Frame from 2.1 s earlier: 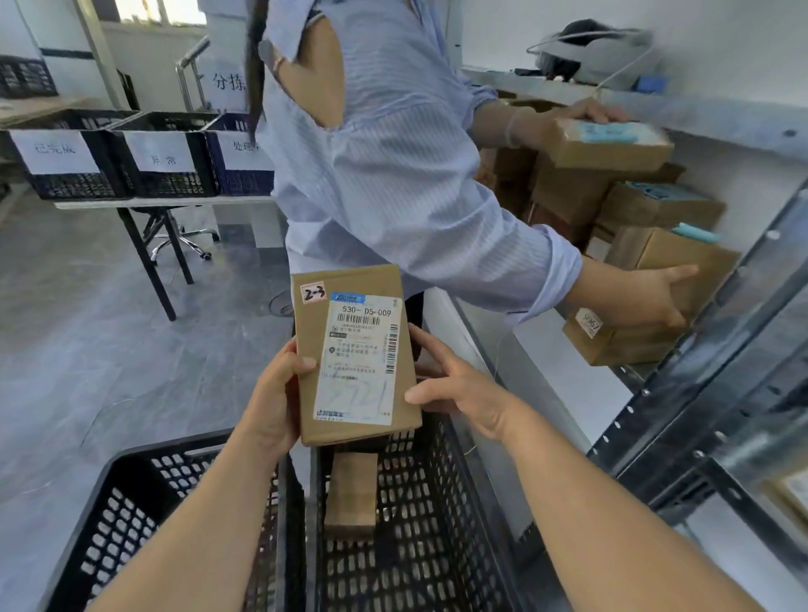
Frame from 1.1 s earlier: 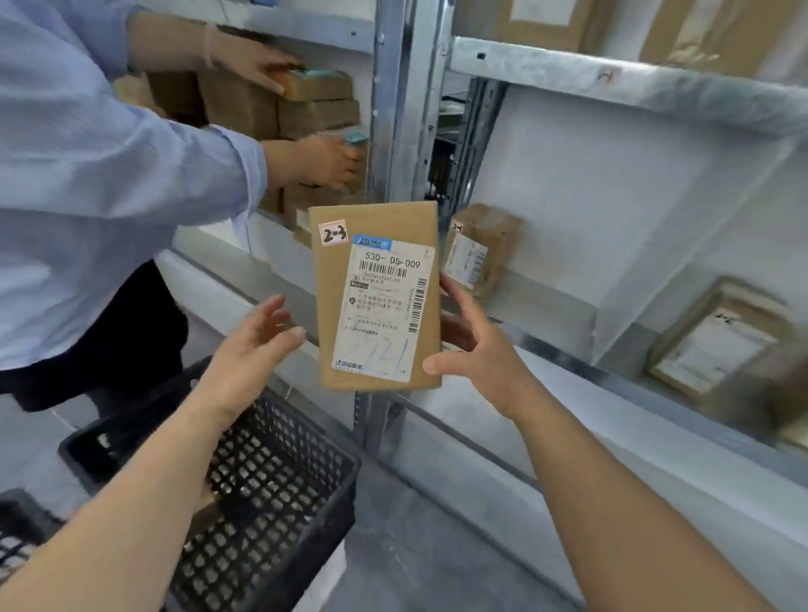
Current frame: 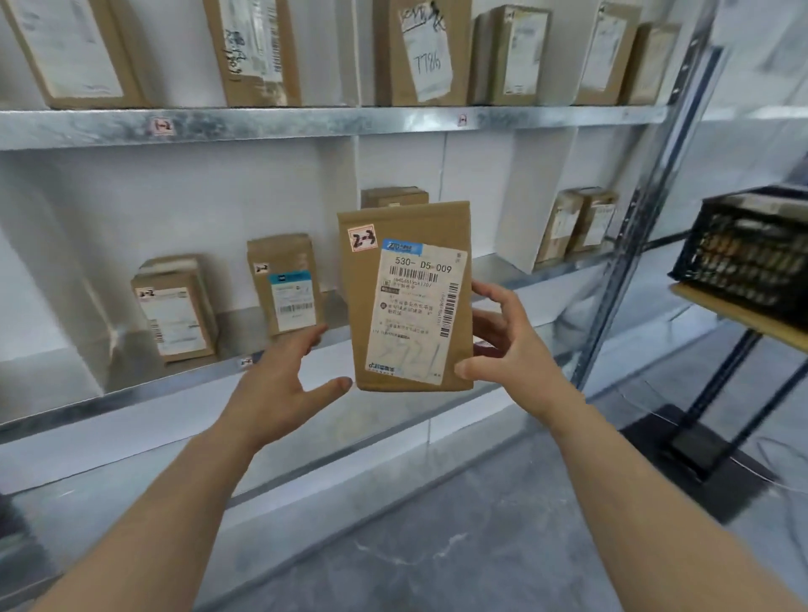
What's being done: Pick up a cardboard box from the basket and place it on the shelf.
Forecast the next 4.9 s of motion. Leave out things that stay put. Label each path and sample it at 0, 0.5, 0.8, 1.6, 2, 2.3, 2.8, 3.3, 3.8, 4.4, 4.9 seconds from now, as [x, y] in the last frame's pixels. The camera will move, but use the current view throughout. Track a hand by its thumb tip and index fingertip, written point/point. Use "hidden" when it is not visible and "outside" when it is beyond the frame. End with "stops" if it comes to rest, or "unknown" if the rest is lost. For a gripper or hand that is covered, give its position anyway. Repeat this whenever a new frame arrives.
cardboard box with pink tape, marked 2-3: [409, 298] [486, 236] [495, 222] [473, 216] [463, 235] [465, 257] [467, 262] [467, 262] [467, 262] hidden hidden
left hand: [352, 376]/[324, 318] [436, 280]/[420, 242] [454, 262]/[438, 232] [479, 233]/[457, 216] [471, 250]/[453, 234] [472, 269]/[456, 255] [472, 277]/[449, 260] [448, 297]/[420, 288] [363, 342]/[325, 337] [175, 580]/outside outside
right hand: [456, 372]/[466, 288] [518, 269]/[528, 216] [520, 248]/[530, 204] [509, 230]/[508, 198] [496, 247]/[492, 216] [496, 268]/[489, 242] [502, 272]/[498, 244] [468, 289]/[459, 277] [384, 320]/[365, 302] [209, 517]/[158, 504] outside

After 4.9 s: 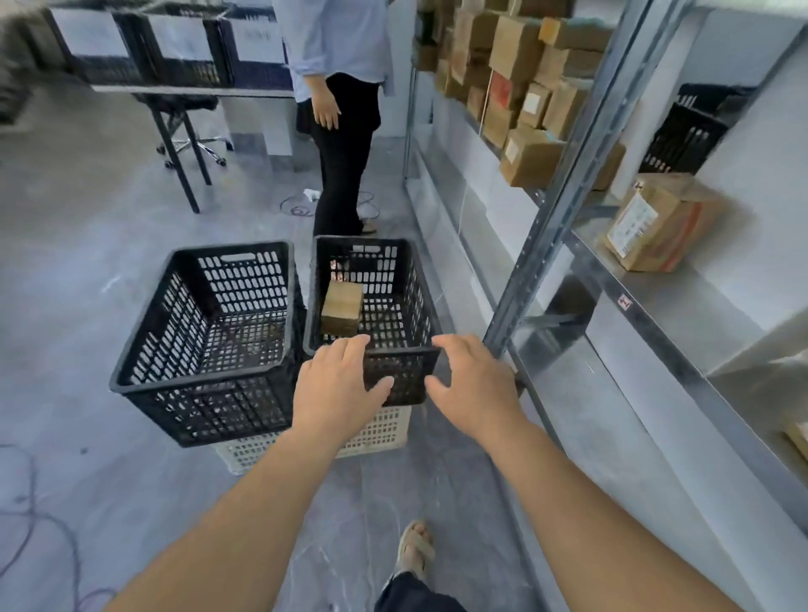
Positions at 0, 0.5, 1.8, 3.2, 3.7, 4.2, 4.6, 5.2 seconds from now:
cardboard box marked 2-1 and 0325: [342, 307] [342, 307] [342, 307] [350, 251] [348, 207] [355, 192] [386, 185] [481, 181]
left hand: [392, 369]/[365, 327] [396, 277]/[377, 255] [349, 290]/[335, 285] [341, 242]/[334, 249] [338, 191]/[324, 200] [349, 185]/[332, 171] [367, 175]/[368, 184] [455, 176]/[471, 180]
right hand: [427, 368]/[433, 331] [423, 270]/[424, 249] [376, 287]/[378, 281] [361, 235]/[365, 243] [371, 206]/[371, 198] [360, 197]/[376, 194] [398, 195]/[408, 191] [485, 224]/[518, 195]

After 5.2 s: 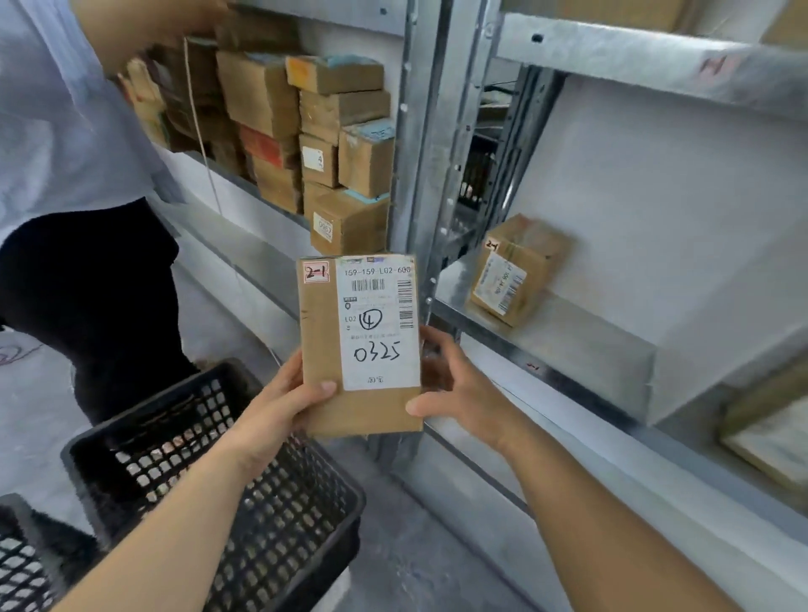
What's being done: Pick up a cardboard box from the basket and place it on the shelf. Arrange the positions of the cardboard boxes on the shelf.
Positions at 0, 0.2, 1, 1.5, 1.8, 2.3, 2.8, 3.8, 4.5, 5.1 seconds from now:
cardboard box marked 2-1 and 0325: [361, 344] [435, 348] [649, 384] [645, 310] [628, 309] [636, 306] [621, 326] [630, 322] stops
cardboard box marked 1-1 with large white label: [625, 13] [625, 13] [625, 13] [625, 13] [625, 13] [625, 13] [625, 13] [625, 13] outside outside
left hand: [341, 390]/[335, 338] [421, 405]/[405, 339] [544, 426]/[520, 356] [540, 334]/[534, 280] [544, 323]/[550, 281] [586, 327]/[585, 289] [574, 345]/[576, 317] [602, 42]/outside outside [594, 3]/outside
right hand: [406, 414]/[409, 330] [483, 427]/[488, 334] [710, 515]/[760, 394] [654, 405]/[742, 317] [639, 388]/[711, 318] [630, 362]/[680, 318] [626, 377]/[651, 347] [737, 65]/[744, 14] outside [680, 17]/outside

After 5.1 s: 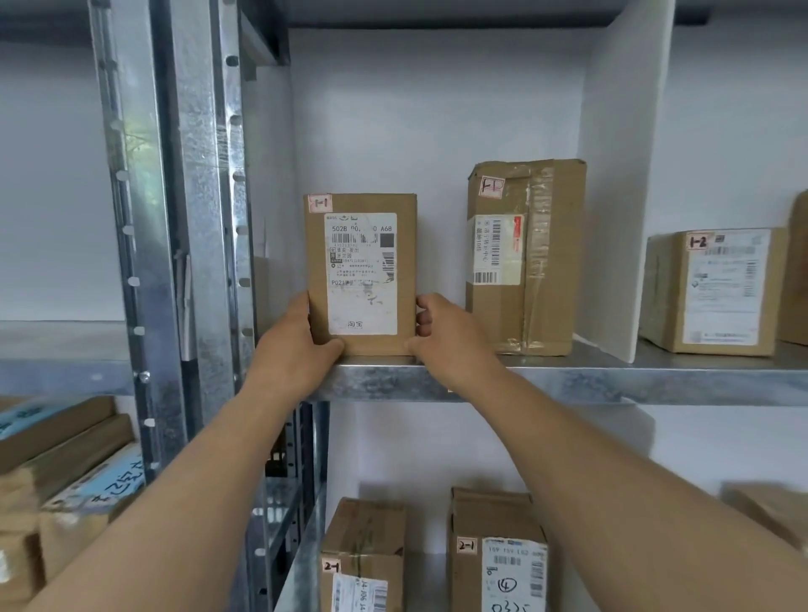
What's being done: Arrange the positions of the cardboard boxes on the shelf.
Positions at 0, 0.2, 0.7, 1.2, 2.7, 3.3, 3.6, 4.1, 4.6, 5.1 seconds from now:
tall taped cardboard box marked 1-1: [525, 256] [525, 256] [525, 256] [513, 255] [475, 258] stops
small cardboard box marked 1-2: [716, 290] [716, 290] [716, 290] [716, 290] [667, 289] [666, 293] [664, 291] [640, 292] stops
tall cardboard box with red print, marked 1-2: [797, 268] [797, 268] [797, 268] [797, 268] [797, 268] [797, 268] [797, 268] [797, 268] outside outside
left hand: [341, 340]/[322, 299] [343, 343]/[307, 289] [489, 325]/[460, 263] [492, 335]/[466, 304] [686, 336]/[655, 299] [688, 342]/[660, 316] [693, 333]/[641, 302] outside outside outside
right hand: [411, 342]/[409, 310] [415, 345]/[417, 323] [573, 321]/[579, 268] [563, 337]/[556, 324] [750, 336]/[734, 314] [754, 344]/[741, 315] [765, 339]/[755, 297] outside outside outside

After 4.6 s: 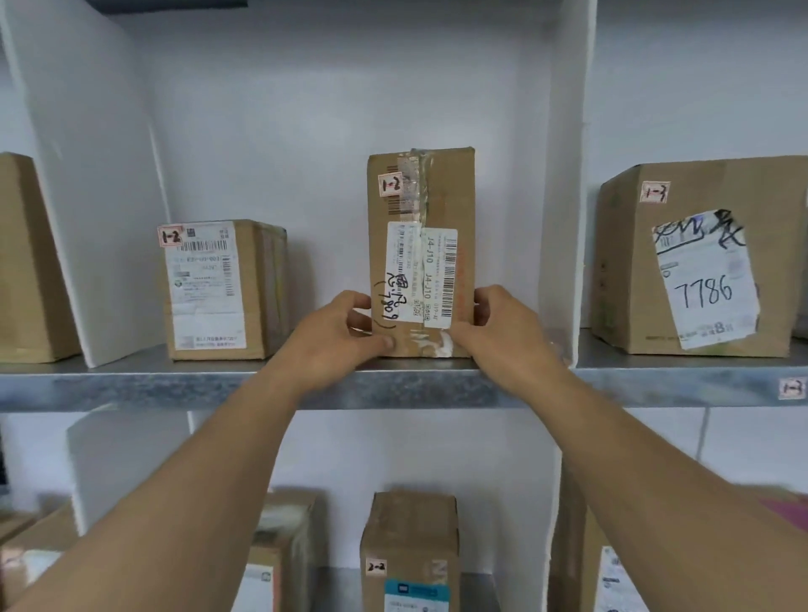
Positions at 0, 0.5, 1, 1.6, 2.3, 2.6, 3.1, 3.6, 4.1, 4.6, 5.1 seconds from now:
tall cardboard box with red print, marked 1-2: [422, 254] [411, 253] [415, 256] [377, 257] [377, 257] [377, 257] [377, 257] [377, 257] [377, 257] [377, 257] hidden
cardboard box marked 1-3 and 7786: [704, 256] [704, 256] [704, 256] [704, 256] [653, 256] [628, 257] [620, 258] [572, 260] stops
left hand: [396, 338]/[380, 304] [390, 340]/[375, 312] [388, 341]/[364, 300] [700, 268]/[709, 223] [652, 336]/[622, 292] [628, 340]/[597, 304] [622, 340]/[573, 294] [767, 271]/[704, 226] outside outside outside
right hand: [447, 317]/[460, 294] [440, 335]/[453, 304] [436, 335]/[455, 301] [702, 278]/[717, 216] [734, 335]/[737, 298] [719, 330]/[723, 295] [718, 331]/[725, 290] outside outside outside outside

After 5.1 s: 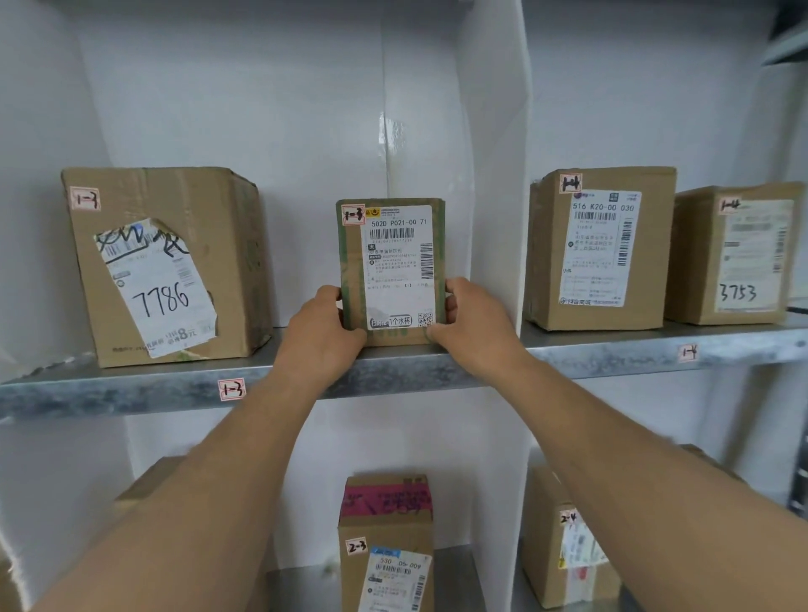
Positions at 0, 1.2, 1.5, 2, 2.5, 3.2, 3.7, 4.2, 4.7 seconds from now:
small cardboard box with green tape, marked 1-3: [393, 270] [375, 270] [375, 270] [375, 270] [375, 270] [375, 270] [375, 270] hidden hidden
wide cardboard box marked 1-4: [602, 249] [602, 249] [592, 247] [583, 249] [638, 247] [638, 247] [638, 247] hidden hidden
small cardboard box marked 1-4 and 3753: [736, 254] [736, 254] [736, 254] [736, 254] [736, 254] [719, 253] [784, 252] hidden hidden
left hand: [364, 327]/[349, 294] [589, 286]/[547, 241] [574, 308]/[546, 276] [554, 322]/[530, 291] [693, 265]/[659, 218] [700, 307]/[671, 277] [743, 317]/[711, 271] [704, 551]/[669, 501] [688, 590]/[639, 538]
right hand: [429, 327]/[431, 291] [664, 286]/[668, 233] [647, 306]/[643, 295] [638, 313]/[635, 300] [769, 259]/[768, 214] [752, 304]/[741, 292] [787, 317]/[779, 279] [786, 515]/[771, 469] [722, 582]/[714, 517]

